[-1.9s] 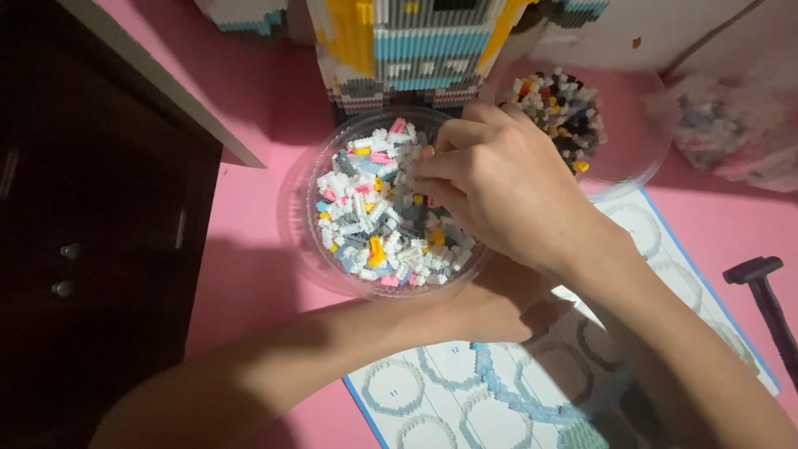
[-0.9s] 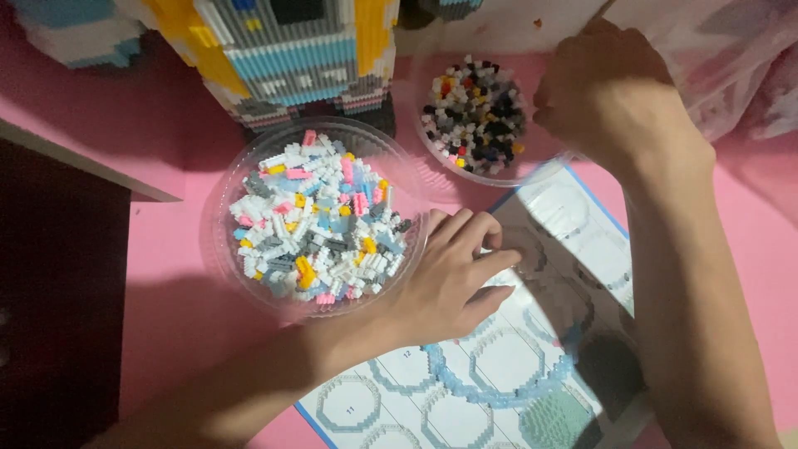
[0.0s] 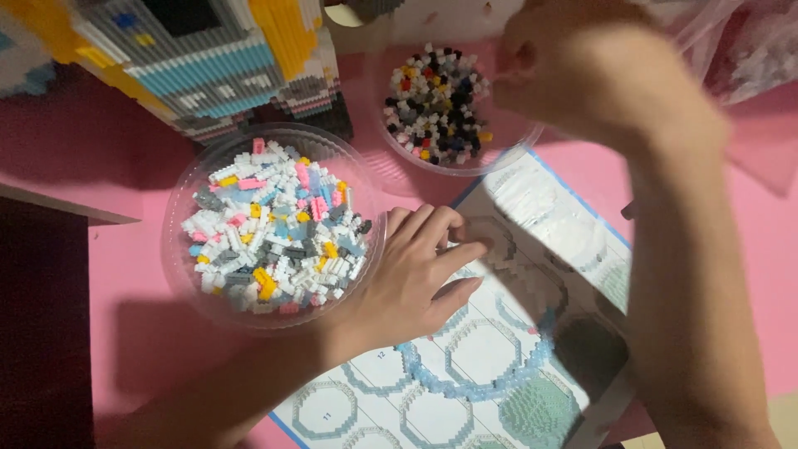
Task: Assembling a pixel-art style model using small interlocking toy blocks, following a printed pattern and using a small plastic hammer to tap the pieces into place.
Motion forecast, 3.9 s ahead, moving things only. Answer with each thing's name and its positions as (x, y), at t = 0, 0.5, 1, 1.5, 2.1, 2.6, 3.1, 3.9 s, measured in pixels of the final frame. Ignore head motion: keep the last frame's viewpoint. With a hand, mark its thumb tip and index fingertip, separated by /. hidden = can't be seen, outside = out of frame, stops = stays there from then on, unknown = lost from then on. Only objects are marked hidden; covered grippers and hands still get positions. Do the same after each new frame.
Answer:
small white block: hidden hidden (538, 259) (537, 265) (531, 273) (530, 275) (537, 277) (537, 283)
left hand: (475, 289)/(479, 251) (481, 287)/(494, 237) (503, 364)/(529, 260) (505, 369)/(526, 258) (510, 363)/(527, 256) stops
right hand: (504, 106)/(512, 83) (587, 264)/(580, 249) (551, 276)/(545, 253) (556, 287)/(546, 259) (542, 290)/(534, 266) (548, 299)/(538, 271) (549, 297)/(540, 273) (555, 300)/(547, 278)

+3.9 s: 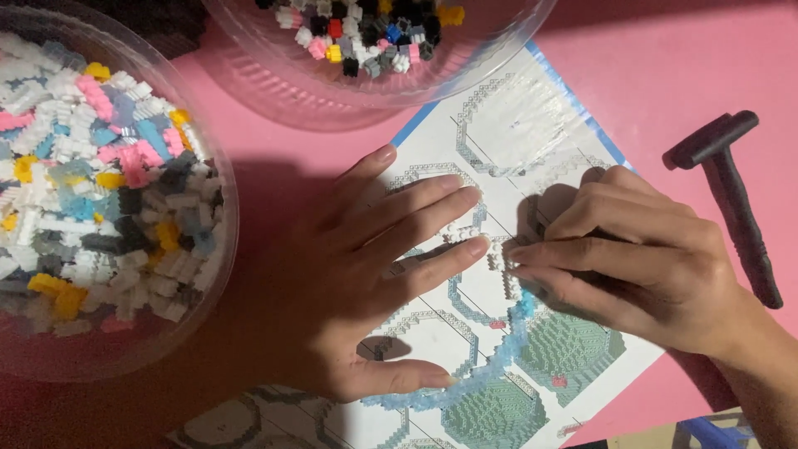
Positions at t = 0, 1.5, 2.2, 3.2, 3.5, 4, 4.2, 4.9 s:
left hand: (450, 392)/(481, 247) (455, 396)/(451, 262) (451, 391)/(490, 244) (454, 389)/(485, 238) stops
right hand: (533, 288)/(526, 259) (530, 299)/(539, 272) (548, 281)/(549, 247) (563, 275)/(561, 236) (541, 282)/(535, 245) (533, 282)/(532, 257) (534, 284)/(531, 255) (533, 296)/(523, 249)

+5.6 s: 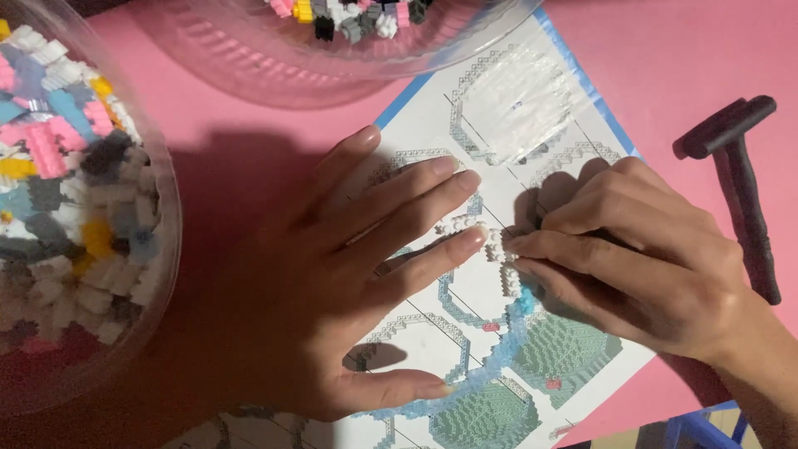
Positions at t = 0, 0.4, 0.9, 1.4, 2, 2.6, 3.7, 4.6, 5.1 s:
black plastic hammer: (744, 193) (744, 193) (744, 193) (744, 193) (778, 251) (598, 309) (753, 192) (767, 205) (767, 205)
blue and white block ring: (435, 321) (437, 317) (438, 317) (433, 321) (428, 335) (428, 339) (414, 344) (463, 391) (462, 390)
left hand: (450, 397)/(478, 239) (454, 397)/(482, 234) (454, 392)/(476, 232) (448, 395)/(472, 238) (438, 403)/(469, 240) (441, 401)/(468, 240) (417, 283)/(416, 239) (441, 355)/(447, 299) (451, 349)/(465, 293)
right hand: (516, 278)/(518, 240) (516, 272)/(521, 240) (525, 278)/(526, 238) (553, 300)/(547, 248) (767, 323)/(782, 314) (643, 352)/(655, 337) (728, 270)/(747, 261) (486, 342)/(513, 296) (497, 335)/(513, 299)

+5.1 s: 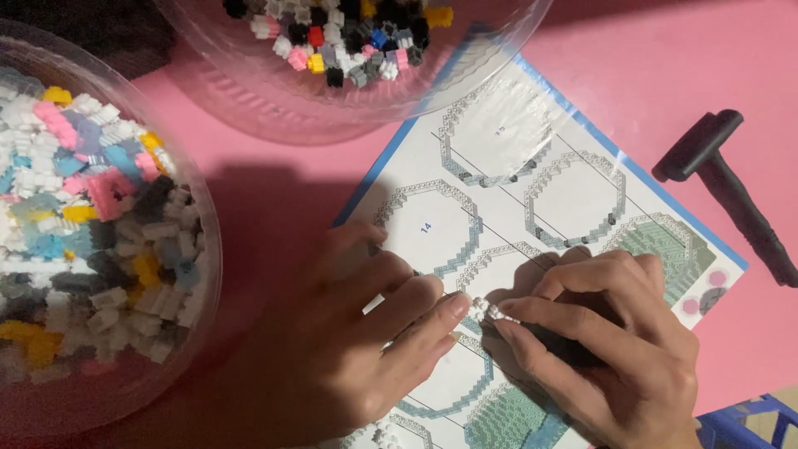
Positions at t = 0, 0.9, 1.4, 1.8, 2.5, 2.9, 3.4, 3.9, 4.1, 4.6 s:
black plastic hammer: (731, 196) (731, 196) (731, 196) (745, 215) (590, 365) (601, 380) (758, 224) (754, 211) (761, 207) (761, 207)
blue and white block ring: (474, 393) (472, 393) (474, 392) (468, 412) (463, 421) (464, 421) (469, 427) (402, 362) (376, 345) (377, 337)
left hand: (460, 354)/(467, 299) (456, 347)/(460, 300) (453, 353)/(463, 304) (452, 360)/(464, 311) (441, 363)/(452, 312) (437, 366)/(454, 315) (427, 376)/(466, 315) (373, 340)/(440, 257) (377, 305)/(443, 250) (392, 300)/(434, 246)
right hand: (503, 340)/(514, 304) (498, 342)/(506, 303) (627, 341)/(661, 271) (772, 323)/(780, 323) (656, 425)/(649, 411) (647, 421)/(624, 420) (775, 343)/(763, 321) (760, 284)/(752, 285) (590, 371)/(599, 341) (482, 361)/(481, 320)

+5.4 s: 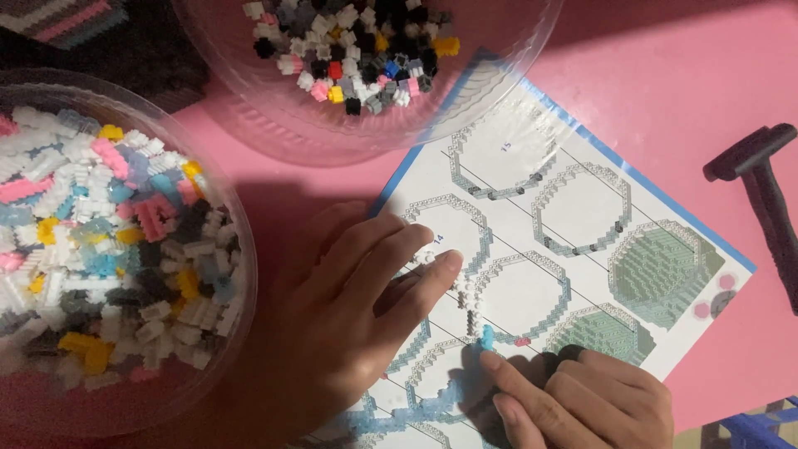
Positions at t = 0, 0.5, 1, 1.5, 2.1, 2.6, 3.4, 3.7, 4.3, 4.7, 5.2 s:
left hand: (421, 312)/(448, 262) (424, 314)/(447, 261) (426, 306)/(446, 258) (425, 301)/(447, 259) (423, 299)/(446, 257) (422, 302)/(448, 259) (427, 306)/(449, 258) (424, 306)/(449, 257) (420, 305)/(446, 257) (409, 292)/(428, 250) (418, 280)/(426, 241)
right hand: (506, 383)/(494, 353) (493, 354)/(482, 321) (493, 348)/(481, 316) (497, 340)/(483, 307) (517, 321)/(517, 297) (515, 329)/(486, 315) (506, 350)/(492, 294) (493, 339)/(478, 286) (499, 340)/(470, 301) (504, 331)/(470, 301) (481, 339)/(470, 280)

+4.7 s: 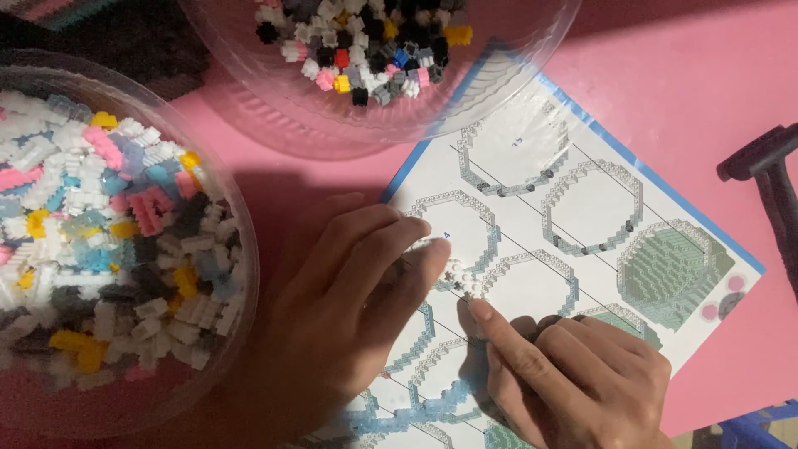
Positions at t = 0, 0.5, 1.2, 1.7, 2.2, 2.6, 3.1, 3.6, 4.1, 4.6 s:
left hand: (414, 290)/(436, 247) (424, 278)/(434, 238) (415, 286)/(427, 245) (421, 280)/(425, 243) (424, 279)/(423, 239) (430, 274)/(420, 244) (431, 278)/(423, 242) (431, 278)/(421, 246) (421, 304)/(434, 245) (421, 303)/(427, 245)
right hand: (509, 330)/(476, 299) (486, 337)/(476, 277) (480, 322)/(465, 269) (485, 319)/(462, 279) (489, 309)/(465, 268) (491, 316)/(465, 279) (477, 311)/(462, 269) (478, 318)/(461, 284) (457, 329)/(457, 274) (423, 364)/(437, 268)

